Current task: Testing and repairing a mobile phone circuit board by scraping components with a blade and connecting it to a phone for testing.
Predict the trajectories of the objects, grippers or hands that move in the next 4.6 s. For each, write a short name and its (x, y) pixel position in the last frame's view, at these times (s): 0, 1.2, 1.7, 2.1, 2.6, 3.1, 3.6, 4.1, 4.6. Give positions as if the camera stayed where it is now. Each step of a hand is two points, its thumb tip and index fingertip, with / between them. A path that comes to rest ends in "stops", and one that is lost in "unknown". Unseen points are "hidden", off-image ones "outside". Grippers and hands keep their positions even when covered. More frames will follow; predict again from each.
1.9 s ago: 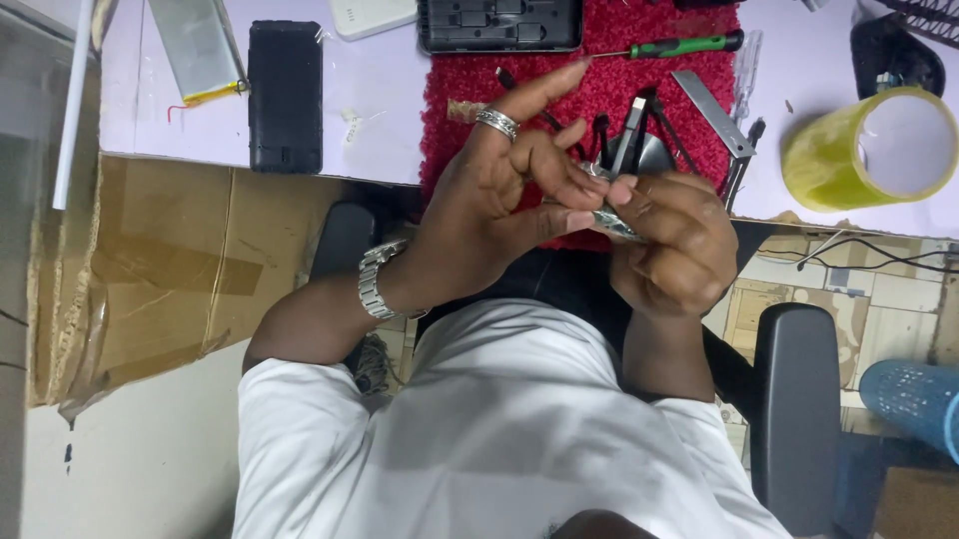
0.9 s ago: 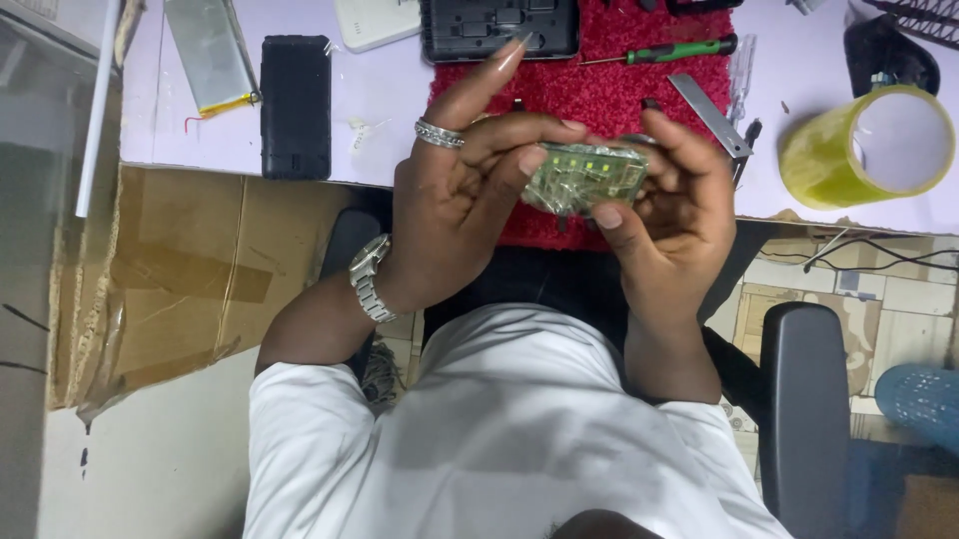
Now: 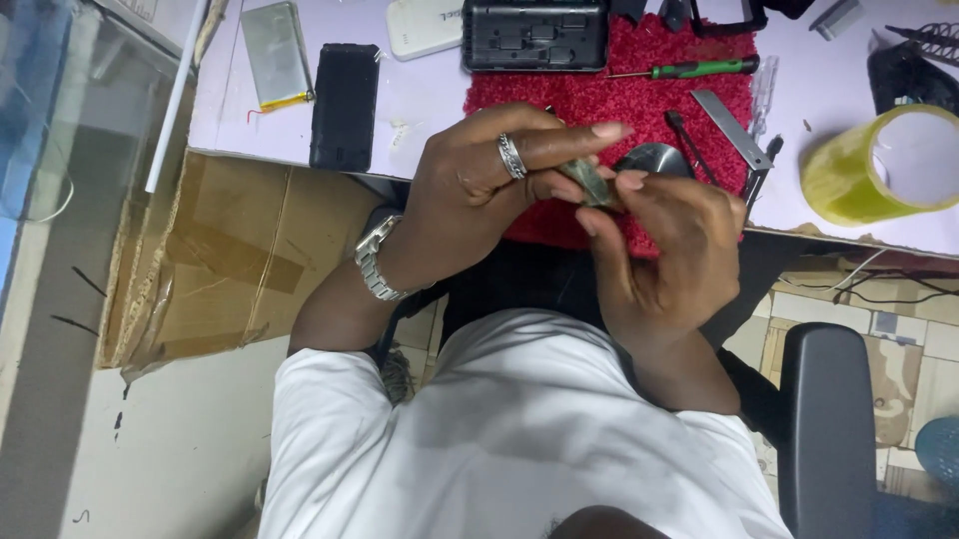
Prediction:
tape-wrapped green circuit board with cables: (589, 183) (544, 186) (533, 184) (525, 182) (550, 177) (549, 195) (554, 192) (623, 131) (622, 137)
left hand: (572, 173)/(605, 136) (572, 185)/(594, 99) (585, 221)/(588, 140) (540, 90)/(585, 84) (548, 109)/(558, 58) (579, 147)/(553, 44) (578, 148)/(559, 51) (589, 174)/(575, 65) (590, 169)/(563, 55)
right hand: (586, 207)/(622, 185) (675, 207)/(688, 190) (538, 282)/(560, 261) (717, 198)/(731, 192) (561, 209)/(577, 185) (571, 202)/(571, 201) (568, 205)/(576, 201) (642, 165)/(644, 164) (637, 173)/(651, 170)

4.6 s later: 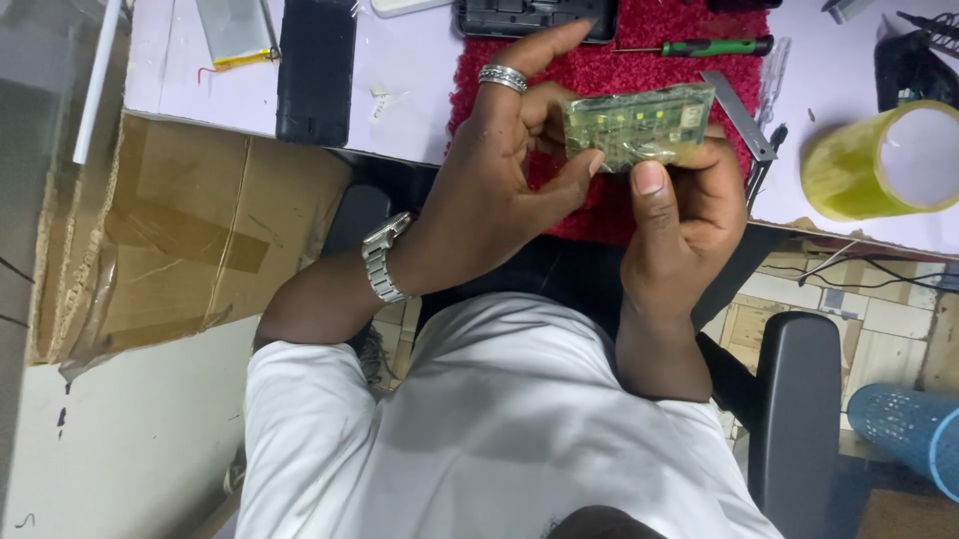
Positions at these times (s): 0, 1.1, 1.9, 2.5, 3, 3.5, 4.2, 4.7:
tape-wrapped green circuit board with cables: (638, 127) (656, 144) (654, 145) (645, 154) (647, 165) (640, 180) (668, 171) (700, 172)
left hand: (601, 162)/(580, 29) (623, 185)/(602, 58) (612, 163)/(594, 59) (599, 166)/(595, 73) (612, 165)/(601, 67) (613, 179)/(592, 73) (604, 169)/(616, 80) (607, 187)/(608, 82)
right hand: (652, 169)/(663, 164) (660, 151)/(663, 123) (642, 157)/(687, 137) (639, 163)/(673, 139) (636, 163)/(654, 150) (627, 179)/(652, 165) (672, 173)/(682, 159) (706, 179)/(711, 162)

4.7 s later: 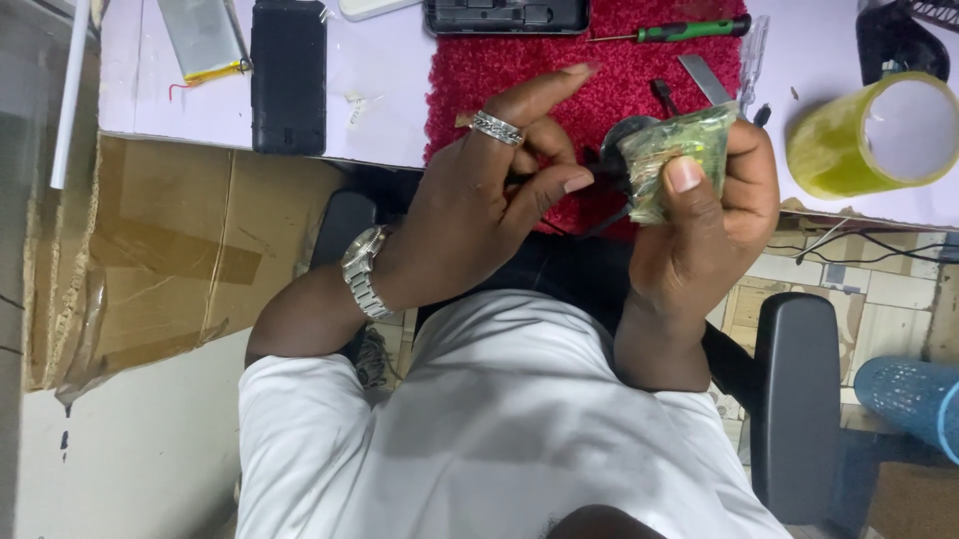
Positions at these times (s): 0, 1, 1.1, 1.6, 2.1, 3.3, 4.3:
tape-wrapped green circuit board with cables: (677, 157) (632, 130) (627, 141) (629, 142) (600, 160) (593, 147) (507, 145)
left hand: (586, 178)/(578, 72) (569, 136)/(554, 22) (598, 164)/(585, 52) (588, 157)/(544, 33) (595, 172)/(568, 40) (572, 156)/(555, 13) (533, 195)/(545, 40)
right hand: (682, 164)/(689, 146) (656, 143)/(702, 118) (661, 148)/(689, 134) (649, 161)/(697, 100) (622, 172)/(691, 134) (624, 158)/(649, 122) (536, 226)/(550, 219)

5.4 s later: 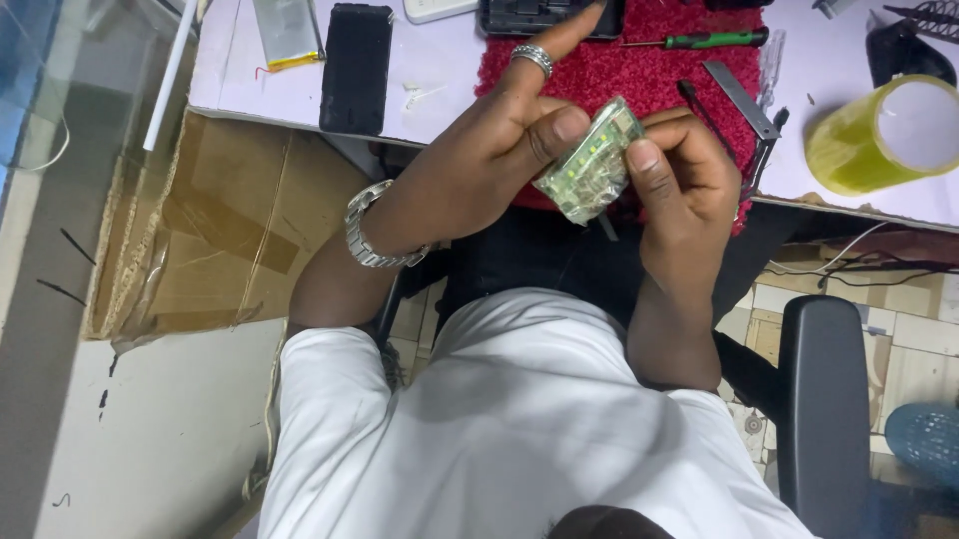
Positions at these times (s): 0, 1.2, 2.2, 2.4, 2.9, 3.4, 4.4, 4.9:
tape-wrapped green circuit board with cables: (592, 162) (600, 194) (551, 190) (548, 173) (564, 166) (558, 169) (556, 187) (558, 194)
metal utility blade: (740, 99) (740, 99) hidden hidden (617, 170) (606, 187) (590, 187) (580, 199)
left hand: (580, 119)/(594, 9) (559, 192)/(660, 78) (493, 134)/(620, 110) (512, 75)/(641, 86) (533, 93)/(618, 33) (542, 71)/(612, 34) (584, 70)/(649, 50) (589, 87)/(653, 66)
right hand: (638, 143)/(631, 158) (596, 183)/(585, 179) (710, 101)/(726, 77) (713, 105)/(739, 93) (642, 166)/(633, 175) (627, 185)/(615, 190) (602, 188)/(609, 177) (598, 190)/(604, 192)

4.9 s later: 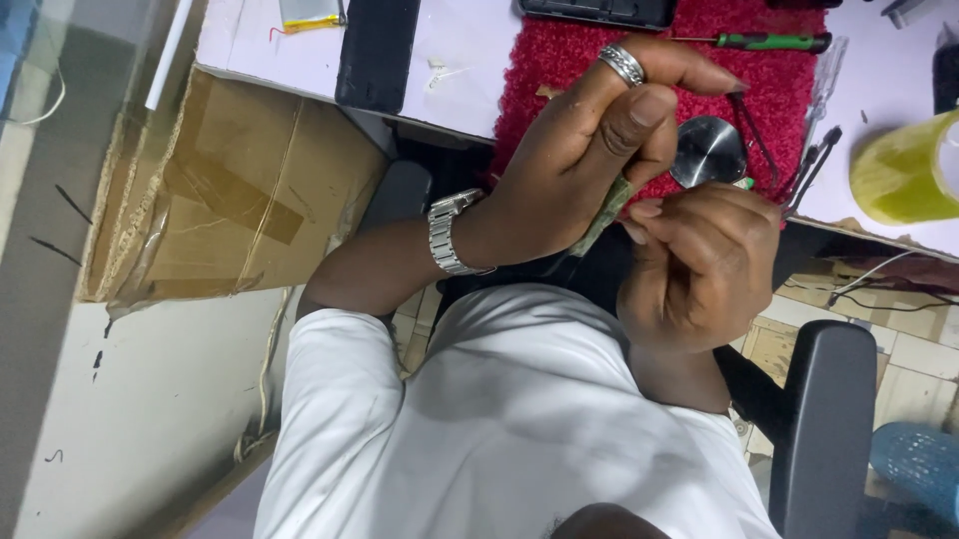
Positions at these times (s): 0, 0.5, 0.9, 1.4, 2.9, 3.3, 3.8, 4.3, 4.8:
tape-wrapped green circuit board with cables: (602, 216) (601, 223) (603, 221) (605, 230) (607, 237) (601, 214) (600, 219) (601, 224) (599, 227)
metal utility blade: (623, 222) (621, 228) (608, 228) (614, 232) (633, 239) (619, 246) (608, 242) stops
left hand: (657, 106)/(727, 85) (671, 118)/(720, 103) (672, 117)/(724, 107) (679, 128)/(718, 127) (684, 130)/(716, 128) (665, 92)/(704, 99) (665, 99)/(704, 102) (669, 111)/(716, 104) (669, 114)/(706, 107)
right hand: (646, 215)/(651, 217) (649, 215)/(644, 217) (645, 223)/(628, 224) (638, 224)/(635, 229) (655, 236)/(649, 232) (649, 239)/(642, 252) (632, 235)/(622, 244) (635, 234)/(625, 240) (619, 238)/(622, 244)

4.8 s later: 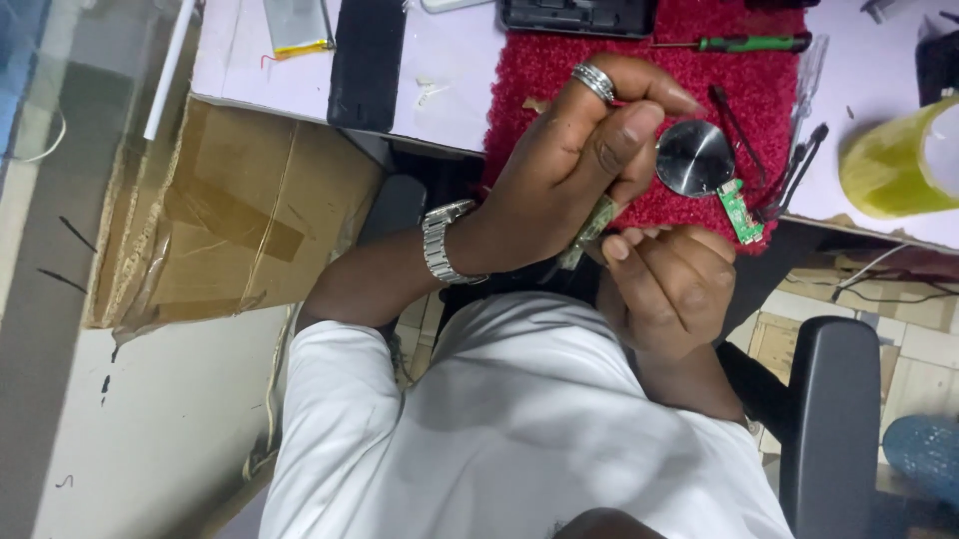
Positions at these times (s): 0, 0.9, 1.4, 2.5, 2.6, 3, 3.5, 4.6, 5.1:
tape-wrapped green circuit board with cables: (589, 231) (601, 239) (610, 241) (600, 232) (601, 231) (601, 235) (594, 248) (582, 258) (564, 253)
metal utility blade: (595, 250) (595, 258) (594, 259) (594, 301) (595, 302) (587, 301) (581, 298) (587, 304) (581, 267)
left hand: (651, 117)/(689, 108) (656, 138)/(688, 133) (661, 144)/(696, 140) (617, 131)/(655, 118) (618, 130)/(655, 118) (604, 145)/(640, 127) (595, 153)/(628, 139) (587, 169)/(618, 159) (580, 143)/(612, 148)
right hand: (613, 241)/(615, 246) (625, 238)/(616, 255) (628, 244)/(618, 258) (610, 279)/(605, 270) (610, 281)/(607, 271) (606, 282)/(603, 274) (602, 292)/(607, 282) (604, 299)/(621, 296) (595, 275)/(596, 264)

